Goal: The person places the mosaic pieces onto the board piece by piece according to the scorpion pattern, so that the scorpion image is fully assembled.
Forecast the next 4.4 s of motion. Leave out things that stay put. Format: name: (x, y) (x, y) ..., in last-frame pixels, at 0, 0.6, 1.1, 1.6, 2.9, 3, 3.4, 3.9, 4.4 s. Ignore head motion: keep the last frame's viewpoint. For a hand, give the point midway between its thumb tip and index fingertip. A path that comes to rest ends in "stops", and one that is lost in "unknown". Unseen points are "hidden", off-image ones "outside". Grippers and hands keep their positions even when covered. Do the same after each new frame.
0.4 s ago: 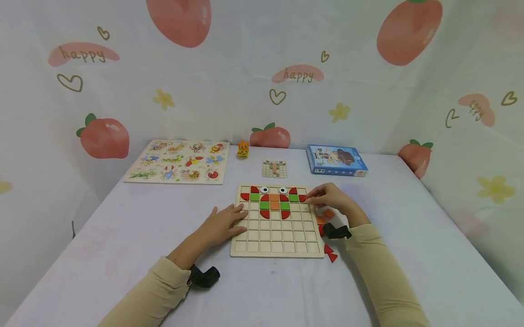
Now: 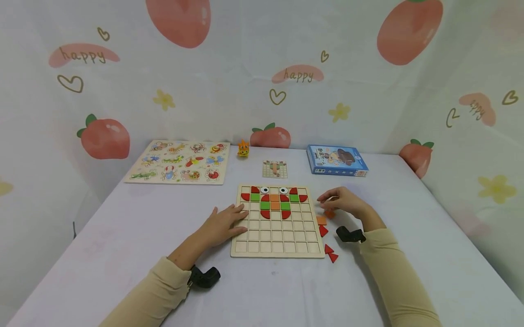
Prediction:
orange square tile: (329, 213) (330, 215) (332, 216) (329, 211) (286, 211) (283, 211) (277, 214) stops
right hand: (318, 205) (326, 216) (328, 217) (326, 214) (284, 210) (281, 210) (276, 213) stops

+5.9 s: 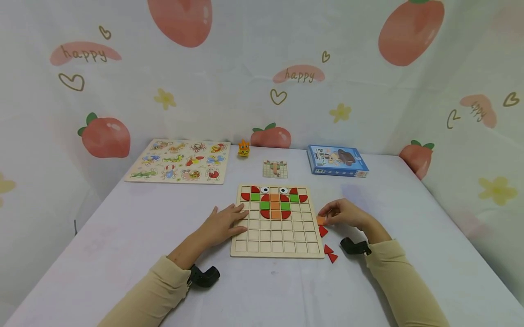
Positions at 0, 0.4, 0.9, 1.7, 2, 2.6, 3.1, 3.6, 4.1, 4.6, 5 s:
orange square tile: (322, 220) (322, 220) (323, 217) (305, 214) (294, 215) (276, 222) stops
right hand: (320, 221) (320, 223) (320, 215) (303, 212) (293, 213) (276, 219) (274, 222) (274, 222) (293, 221) (314, 223) (320, 231)

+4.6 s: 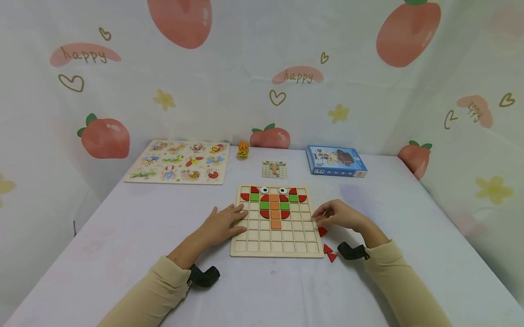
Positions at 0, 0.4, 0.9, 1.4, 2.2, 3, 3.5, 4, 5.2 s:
red quarter-circle tile: (323, 232) (322, 230) (322, 230) (322, 230) (325, 232) (315, 225) (295, 224) (279, 232) (277, 234)
right hand: (313, 223) (319, 231) (321, 233) (321, 232) (324, 236) (311, 226) (291, 225) (277, 230) (276, 232)

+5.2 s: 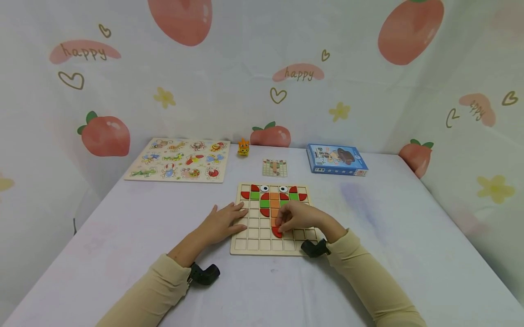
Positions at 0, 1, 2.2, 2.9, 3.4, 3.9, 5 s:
red triangle tile: hidden hidden (327, 248) (328, 248) (327, 245) (306, 234) (288, 235)
right hand: (276, 231) (296, 232) (324, 249) (327, 251) (325, 244) (304, 235) (284, 234)

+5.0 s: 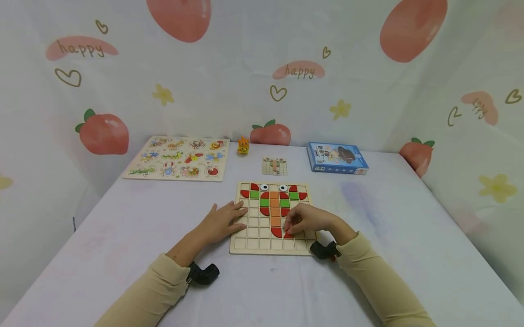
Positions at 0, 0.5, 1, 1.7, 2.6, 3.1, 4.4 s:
red triangle tile: hidden hidden hidden (332, 257) (330, 254) (327, 247) (290, 244)
right hand: (284, 234) (285, 235) (299, 239) (326, 255) (327, 258) (322, 251) (288, 245)

